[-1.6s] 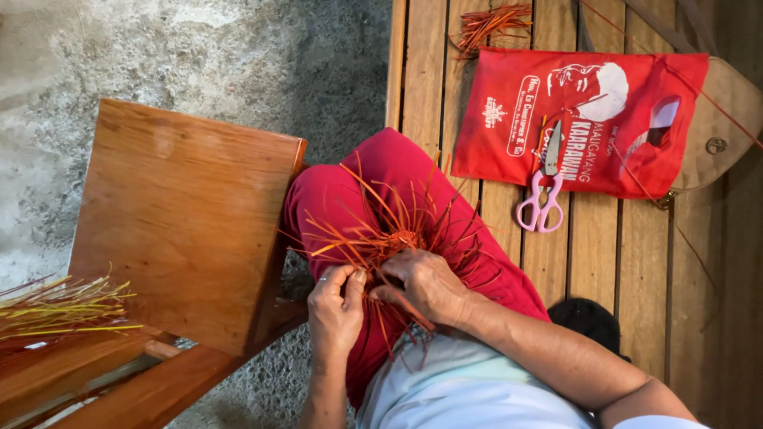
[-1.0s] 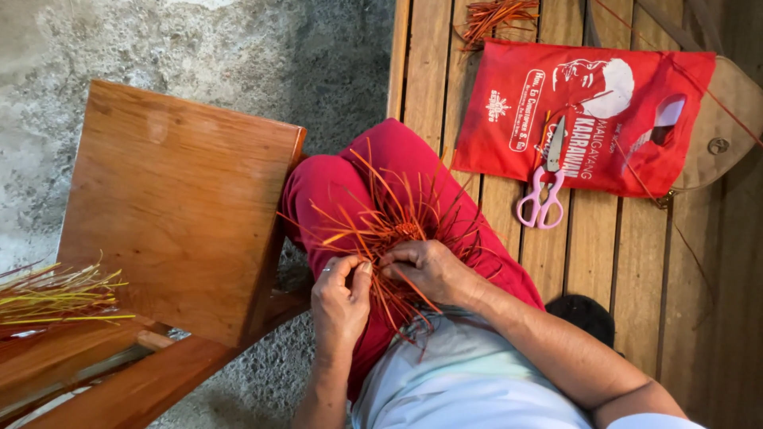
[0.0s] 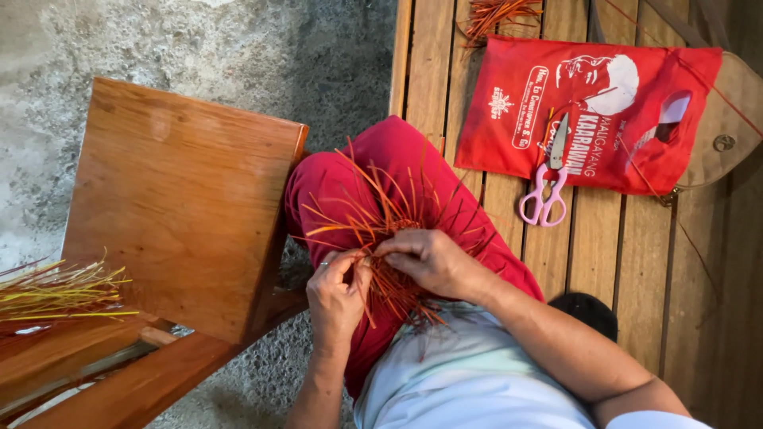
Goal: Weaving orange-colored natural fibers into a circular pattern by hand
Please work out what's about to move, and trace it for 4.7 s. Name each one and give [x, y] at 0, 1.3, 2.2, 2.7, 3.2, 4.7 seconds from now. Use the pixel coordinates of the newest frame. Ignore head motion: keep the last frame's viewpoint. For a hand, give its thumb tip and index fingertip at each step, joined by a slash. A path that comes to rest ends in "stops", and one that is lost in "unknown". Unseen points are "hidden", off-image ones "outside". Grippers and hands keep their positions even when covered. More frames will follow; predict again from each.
right hand: [383, 259]/[372, 253] [387, 259]/[390, 258] [372, 272]/[367, 261] [392, 278]/[380, 270] [380, 266]/[378, 262] [370, 255]/[359, 268]

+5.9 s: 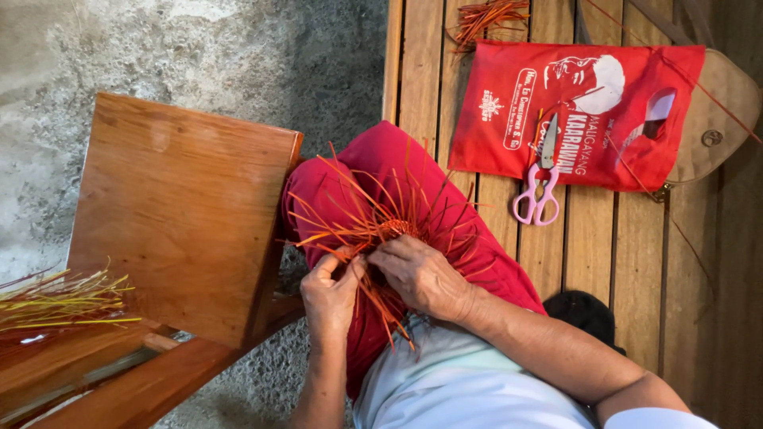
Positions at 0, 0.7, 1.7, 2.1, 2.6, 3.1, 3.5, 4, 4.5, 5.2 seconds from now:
left hand: [362, 261]/[355, 250] [364, 258]/[353, 255] [352, 269]/[348, 263] stops
right hand: [380, 269]/[370, 260] [370, 254]/[368, 251] [374, 296]/[370, 291] [367, 281]/[365, 274] [366, 281]/[367, 271] [372, 291]/[383, 283] [378, 279]/[378, 274] [364, 281]/[377, 281] [370, 277]/[367, 274] [368, 271]/[370, 264]

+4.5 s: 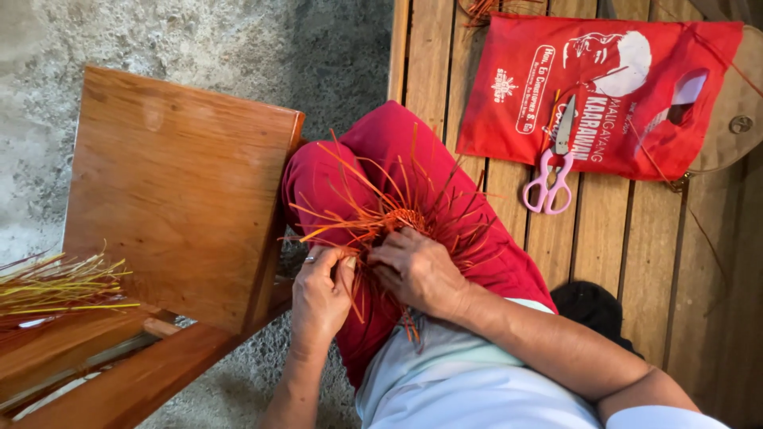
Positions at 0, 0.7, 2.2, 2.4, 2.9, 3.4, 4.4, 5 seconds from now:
right hand: [374, 267]/[371, 263] [372, 261]/[373, 253] [369, 250]/[367, 242] [371, 253]/[362, 243] [372, 259]/[355, 258] [354, 252]/[358, 250] [377, 264]/[361, 261] [355, 252]/[355, 248]

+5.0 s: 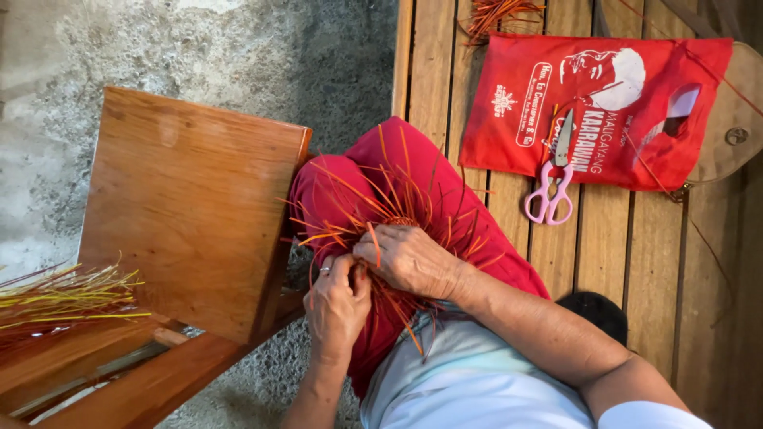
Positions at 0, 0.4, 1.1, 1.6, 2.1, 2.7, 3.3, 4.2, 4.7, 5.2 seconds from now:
right hand: [361, 261]/[360, 257] [363, 265]/[354, 256] [389, 275]/[375, 270] [368, 258]/[362, 252] [378, 279]/[385, 279] [378, 302]/[392, 305] [371, 259]/[359, 242] [378, 271]/[383, 260] [381, 268]/[379, 263] [383, 259]/[379, 257]

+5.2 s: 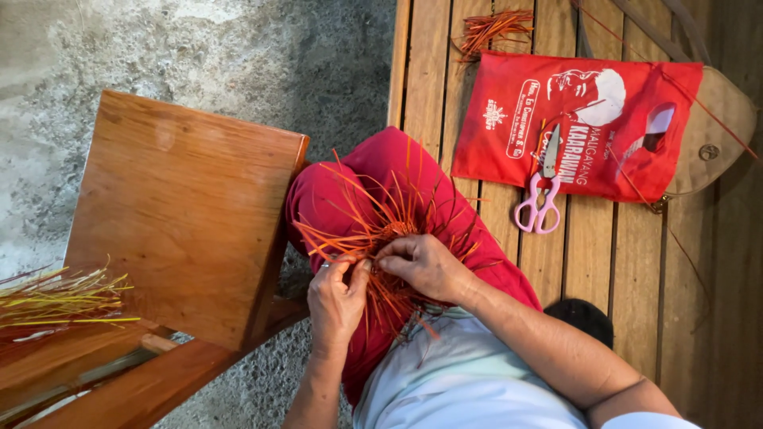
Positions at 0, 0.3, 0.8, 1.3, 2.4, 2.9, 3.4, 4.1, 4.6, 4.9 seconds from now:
left hand: [366, 264]/[357, 261] [365, 265]/[360, 261] [360, 262]/[357, 261] [371, 261]/[364, 253] [366, 265]/[369, 258] [364, 255]/[356, 253] [353, 256]/[342, 285] [349, 275]/[350, 271] stops
right hand: [380, 264]/[375, 262] [377, 253]/[370, 252] [365, 261]/[363, 251] [397, 292]/[379, 284] [385, 260]/[365, 246] [377, 253]/[381, 253] [377, 334]/[351, 323] [385, 324]/[373, 316] [366, 292]/[372, 284] [370, 281]/[373, 275]

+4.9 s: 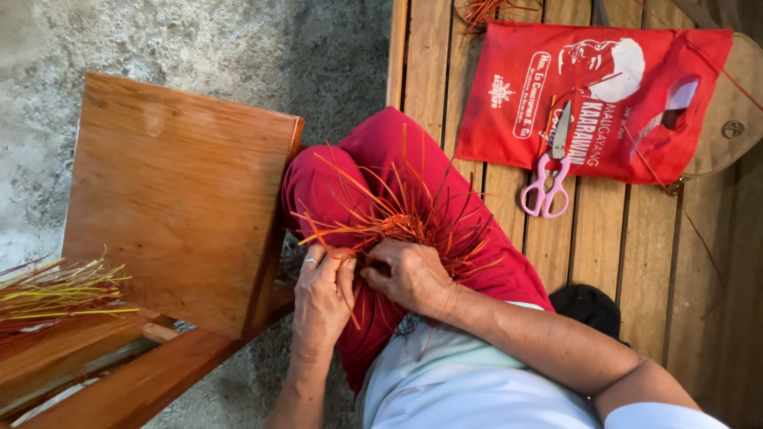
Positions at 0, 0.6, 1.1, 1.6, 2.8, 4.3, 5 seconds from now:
right hand: [368, 270]/[370, 263] [364, 254]/[366, 246] [383, 231]/[394, 234] [377, 264]/[372, 270] [374, 258]/[364, 254] [369, 265]/[363, 264] [366, 255]/[367, 254]

